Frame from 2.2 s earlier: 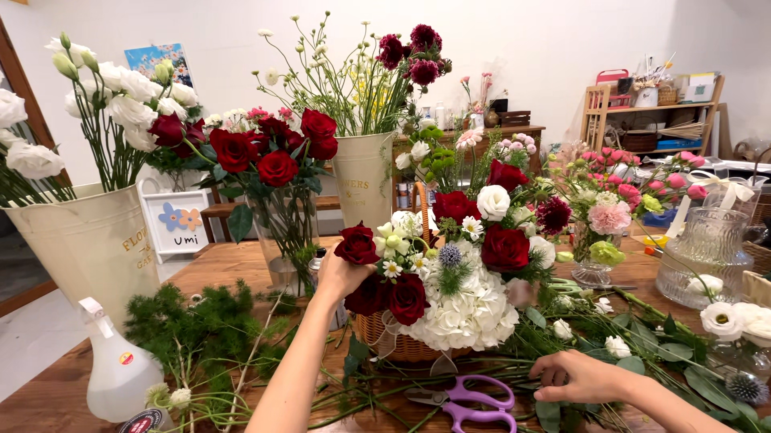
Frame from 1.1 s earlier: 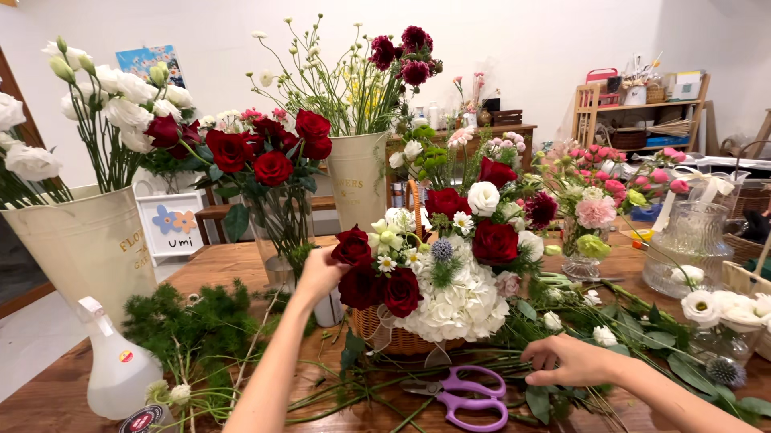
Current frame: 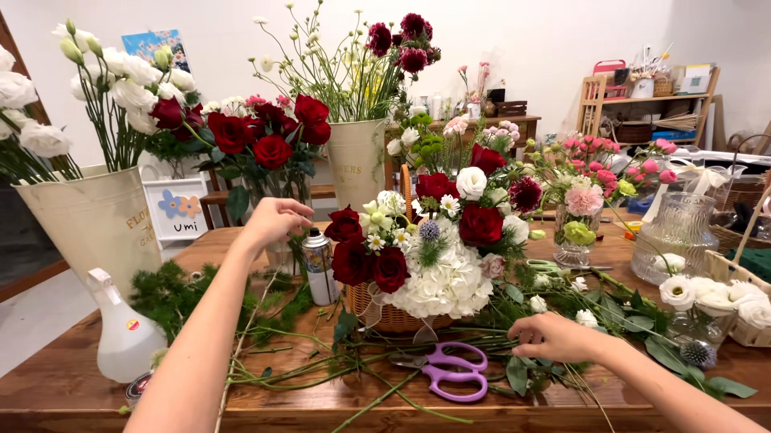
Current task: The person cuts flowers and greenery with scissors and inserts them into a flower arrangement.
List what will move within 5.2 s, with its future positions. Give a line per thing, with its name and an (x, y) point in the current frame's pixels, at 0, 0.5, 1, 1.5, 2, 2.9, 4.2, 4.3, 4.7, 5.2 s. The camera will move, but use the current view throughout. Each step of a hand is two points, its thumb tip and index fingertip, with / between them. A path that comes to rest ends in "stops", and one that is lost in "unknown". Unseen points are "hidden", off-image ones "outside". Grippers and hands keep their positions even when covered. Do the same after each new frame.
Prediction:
red rose: (343, 225) (343, 225) (343, 225) (343, 225) (343, 225) (341, 228) (261, 182) (271, 227) (290, 264) (311, 305)
left hand: (303, 219)/(314, 216) (328, 208)/(327, 211) (340, 222)/(339, 224) (320, 260)/(327, 260) (313, 267)/(319, 263) (335, 248)/(338, 239) (276, 208)/(273, 211) (278, 255)/(275, 256) (334, 288)/(330, 275) (353, 282)/(354, 275)
right hand: (512, 352)/(510, 340) (508, 354)/(506, 344) (505, 357)/(502, 348) (491, 343)/(487, 329) (515, 348)/(511, 330) (562, 397)/(547, 348) (569, 401)/(553, 353) (570, 399)/(553, 351) (574, 403)/(558, 353) (577, 407)/(560, 355)

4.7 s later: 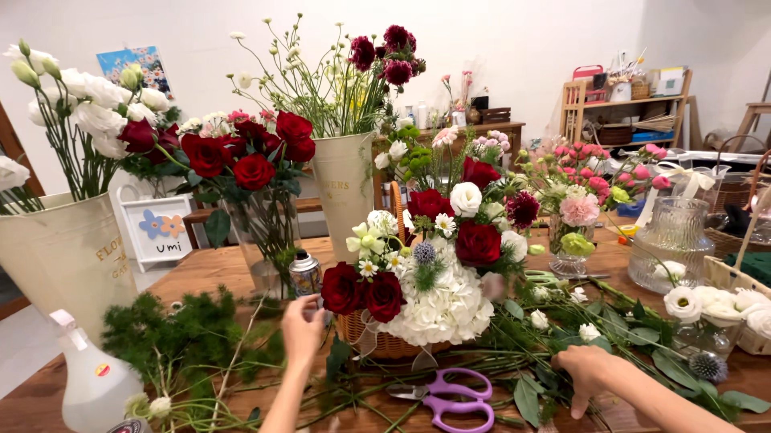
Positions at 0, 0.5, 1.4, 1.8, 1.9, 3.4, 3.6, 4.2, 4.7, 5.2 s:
red rose: (276, 289) (300, 330) (300, 330) (300, 330) (300, 330) (300, 330) (300, 330) (300, 330) (300, 330) hidden
purple scissors: (446, 397) (446, 397) (446, 397) (446, 397) (446, 397) (504, 382) (442, 395) (475, 378) (479, 385) (486, 386)
left hand: (324, 310)/(320, 296) (343, 302)/(344, 295) (333, 316)/(331, 288) (271, 290)/(270, 277) (241, 285)/(246, 277) (397, 387)/(407, 386) (315, 350)/(330, 349) (356, 341)/(347, 340) (370, 354)/(360, 352) (326, 325)/(328, 307)
right hand: (579, 419)/(558, 365) (582, 423)/(560, 367) (579, 414)/(555, 354) (534, 353)/(531, 342) (488, 376)/(479, 362) (490, 388)/(487, 363) (440, 403)/(428, 377) (478, 388)/(467, 366) (479, 393)/(470, 376) (483, 392)/(472, 369)

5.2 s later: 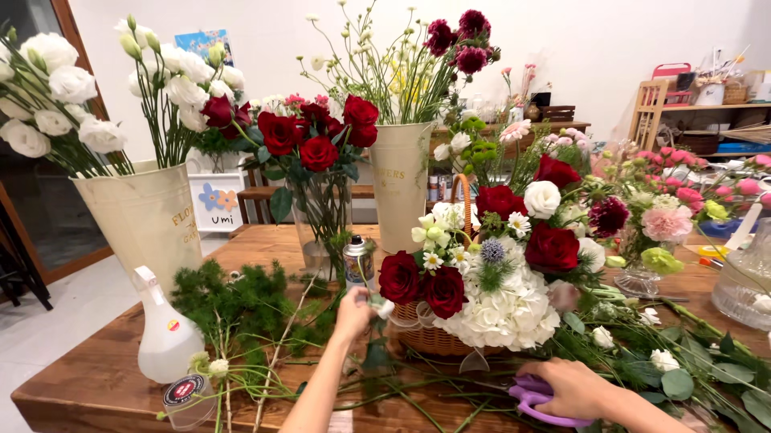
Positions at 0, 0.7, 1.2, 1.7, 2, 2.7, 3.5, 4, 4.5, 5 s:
purple scissors: (534, 397) (536, 403) (536, 403) (535, 403) (533, 404) (534, 401) (557, 399) (601, 416) (606, 419) (607, 424)
small burgundy flower on a thin stem: hidden (343, 234) (364, 229) (351, 232) (307, 212) (385, 219) hidden hidden hidden hidden
small white flower sprig: (384, 309) (380, 250) (383, 289) (387, 332) (389, 355) stops
left hand: (373, 313)/(376, 296) (366, 249)/(376, 248) (376, 266)/(384, 266) (376, 316)/(374, 315) (363, 285)/(365, 280) (383, 293)/(391, 283) (360, 299)/(366, 301) (356, 322)/(358, 331) (350, 337)/(360, 327) (359, 324)/(364, 316)
right hand: (529, 403)/(518, 378) (528, 412)/(527, 391) (527, 411)/(527, 392) (526, 413)/(528, 396) (527, 415)/(527, 397) (521, 412)/(523, 399) (558, 409)/(543, 384) (604, 425)/(590, 397) (606, 430)/(600, 409) outside/(592, 405)

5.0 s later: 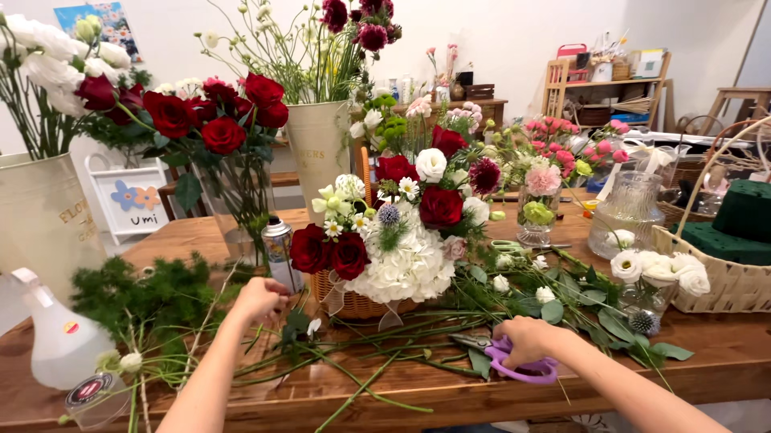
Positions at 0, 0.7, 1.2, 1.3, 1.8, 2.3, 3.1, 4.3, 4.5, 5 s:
purple scissors: (506, 355) (501, 358) (506, 357) (510, 356) (397, 347) (256, 313) (248, 321) (257, 321) stops
feathery green fern branch: (181, 301) (181, 301) (181, 301) (181, 301) (181, 301) (185, 292) (157, 240) (161, 201) (178, 212) (157, 258)
feathery green fern branch: (111, 295) (111, 295) (111, 295) (111, 295) (111, 295) (111, 295) (111, 295) (111, 295) (111, 295) (140, 292)
left hand: (284, 301)/(290, 293) (333, 296)/(327, 279) (337, 287)/(332, 273) (310, 295)/(323, 285) (161, 323)/(172, 310) (191, 314)/(190, 306) (202, 284)/(209, 271) (211, 289)/(215, 284) (172, 309)/(183, 292) (151, 326)/(144, 334)
right hand: (504, 365)/(496, 342) (501, 368)/(495, 342) (504, 367)/(498, 340) (506, 366)/(500, 342) (386, 356)/(385, 344) (231, 300)/(236, 319) (225, 309)/(233, 328) (238, 305)/(242, 324) (232, 306)/(237, 324) (231, 314)/(240, 333)

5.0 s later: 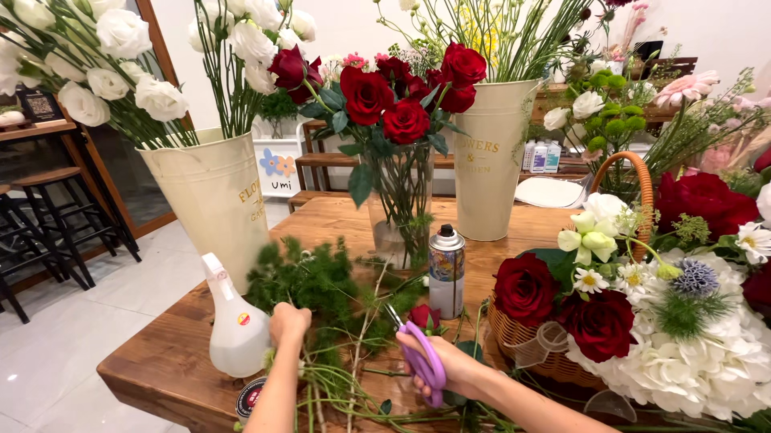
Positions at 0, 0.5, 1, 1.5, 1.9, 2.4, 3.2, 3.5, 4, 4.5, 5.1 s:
purple scissors: (419, 354) (419, 352) (427, 333) (424, 345) (419, 341) (411, 331) (395, 319) (418, 375) outside outside outside
feathery green fern branch: (301, 283) (333, 234) (360, 235) (331, 268) (329, 268) (319, 272) (302, 280) stops
small green fern sprig: hidden hidden hidden hidden hidden hidden (332, 233) (360, 237) (452, 291) stops
left hand: (302, 314)/(295, 319) (346, 276)/(340, 262) (367, 285)/(370, 267) (350, 309)/(357, 290) (348, 287)/(352, 265) (375, 253)/(375, 261) (348, 253)/(347, 255) (383, 261)/(383, 254) (483, 310)/(482, 299) (491, 301)/(473, 301) (496, 294)/(492, 298)
right hand: (395, 336)/(401, 359) (394, 331)/(400, 355) (409, 312)/(404, 326) (403, 319)/(400, 338) (399, 326)/(401, 329) (392, 336)/(415, 318) (401, 323)/(400, 307) (416, 388)/(419, 357) outside/(551, 431) outside outside

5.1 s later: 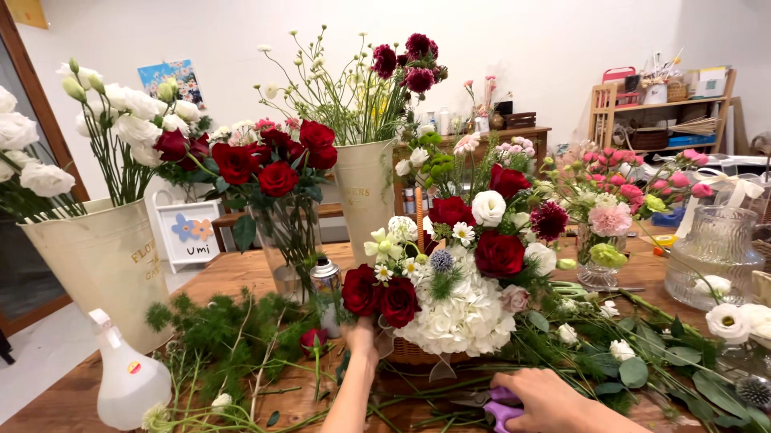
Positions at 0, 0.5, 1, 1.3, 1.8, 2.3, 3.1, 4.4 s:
purple scissors: (499, 405) (499, 403) (501, 406) (500, 404) (515, 401) (506, 400) (477, 402) (483, 392)
left hand: (374, 307)/(373, 311) (374, 311)/(372, 309) (370, 310)/(369, 317) (372, 308)/(370, 306) (347, 333)/(335, 314) (284, 321)/(289, 302) (305, 340)/(313, 328) (376, 318)/(379, 309)
right hand: (502, 416)/(498, 393) (504, 415)/(498, 390) (507, 417)/(497, 387) (504, 415)/(494, 383) (519, 413)/(498, 375) (509, 407)/(490, 372) (465, 414)/(469, 365) (471, 401)/(479, 345)

